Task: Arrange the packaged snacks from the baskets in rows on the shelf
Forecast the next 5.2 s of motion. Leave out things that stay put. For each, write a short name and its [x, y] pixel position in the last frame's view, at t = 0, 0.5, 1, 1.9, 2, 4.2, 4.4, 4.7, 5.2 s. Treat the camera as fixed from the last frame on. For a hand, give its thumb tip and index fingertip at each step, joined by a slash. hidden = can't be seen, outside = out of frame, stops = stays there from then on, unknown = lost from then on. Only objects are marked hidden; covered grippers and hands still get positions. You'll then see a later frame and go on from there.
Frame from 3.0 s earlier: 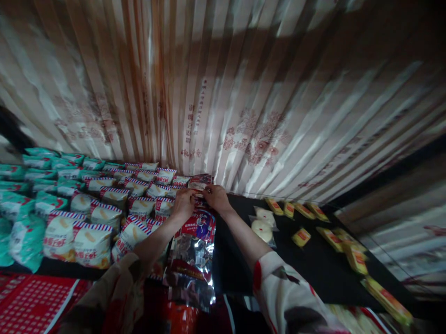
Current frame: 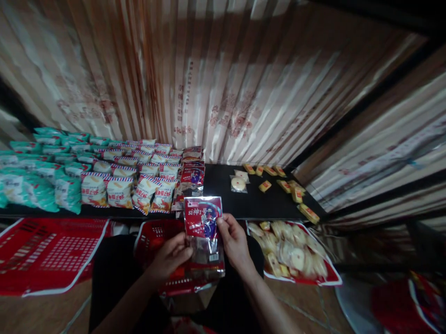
red and silver foil snack pouch: [204, 237] [208, 206] [199, 166] [192, 164] stops
orange snack stick packet: hidden hidden hidden hidden hidden [170, 248] [171, 246] [176, 249] [178, 266]
left hand: [193, 247]/[200, 240] [197, 207]/[193, 196] [194, 177]/[198, 166] [188, 172]/[192, 163] [188, 172]/[192, 164] unknown
right hand: [218, 218]/[216, 224] [217, 202]/[218, 192] [204, 159]/[205, 156] [198, 159]/[197, 156] [198, 160]/[197, 157] [184, 257]/[179, 243] [185, 251]/[181, 246] [178, 256]/[174, 257] [183, 264]/[180, 262]

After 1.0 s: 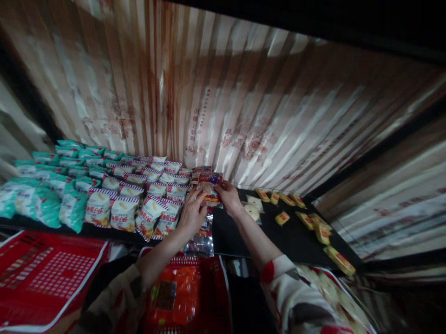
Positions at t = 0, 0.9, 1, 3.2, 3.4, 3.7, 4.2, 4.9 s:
red and silver foil snack pouch: [208, 191] [200, 187] stops
orange snack stick packet: hidden hidden hidden [167, 287] [169, 285] [175, 291] [175, 316] [251, 282]
left hand: [203, 205]/[208, 193] [196, 197]/[201, 187] [196, 197]/[200, 187] unknown
right hand: [215, 185]/[215, 181] [207, 182]/[207, 179] [207, 183]/[206, 179] [182, 297]/[178, 276] [184, 290]/[180, 281] [175, 297]/[170, 298] [181, 315]/[178, 310] [281, 292]/[267, 278]

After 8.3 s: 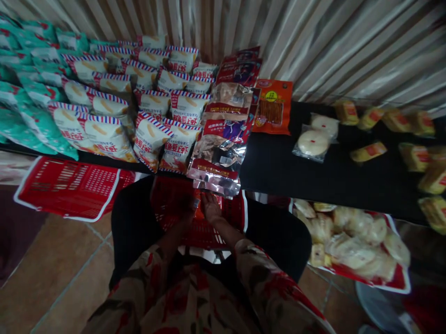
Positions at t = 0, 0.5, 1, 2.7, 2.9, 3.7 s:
orange snack stick packet: [202, 203] [201, 214] [199, 231] [274, 115] [277, 113] [274, 115]

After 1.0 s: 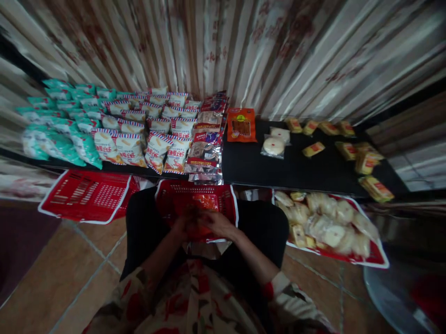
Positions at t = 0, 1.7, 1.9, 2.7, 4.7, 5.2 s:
orange snack stick packet: [198, 223] [243, 132] stops
right hand: [200, 222]/[199, 216] [258, 130]/[257, 126] [257, 128]/[255, 125] [257, 130]/[253, 131] unknown

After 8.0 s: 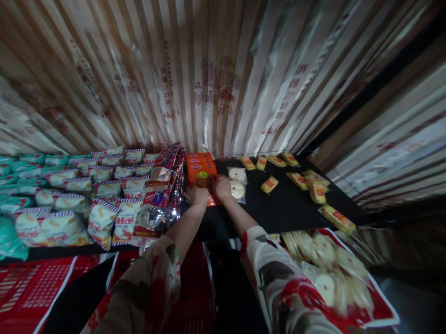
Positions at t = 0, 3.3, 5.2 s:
orange snack stick packet: [204, 184] [201, 174] [201, 174]
orange snack stick packet: hidden [154, 324] [206, 195]
right hand: [215, 180]/[213, 181] outside [218, 186]/[215, 182]

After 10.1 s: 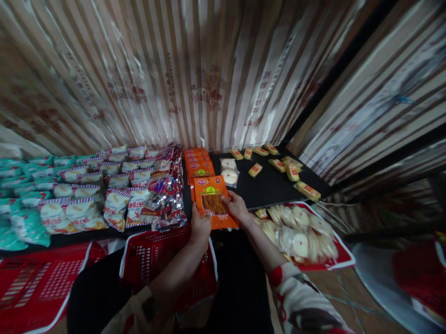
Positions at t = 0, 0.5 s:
orange snack stick packet: [213, 203] [209, 190]
left hand: [210, 215]/[200, 201] [206, 199]/[202, 192]
right hand: [222, 196]/[219, 192] [216, 184]/[218, 178]

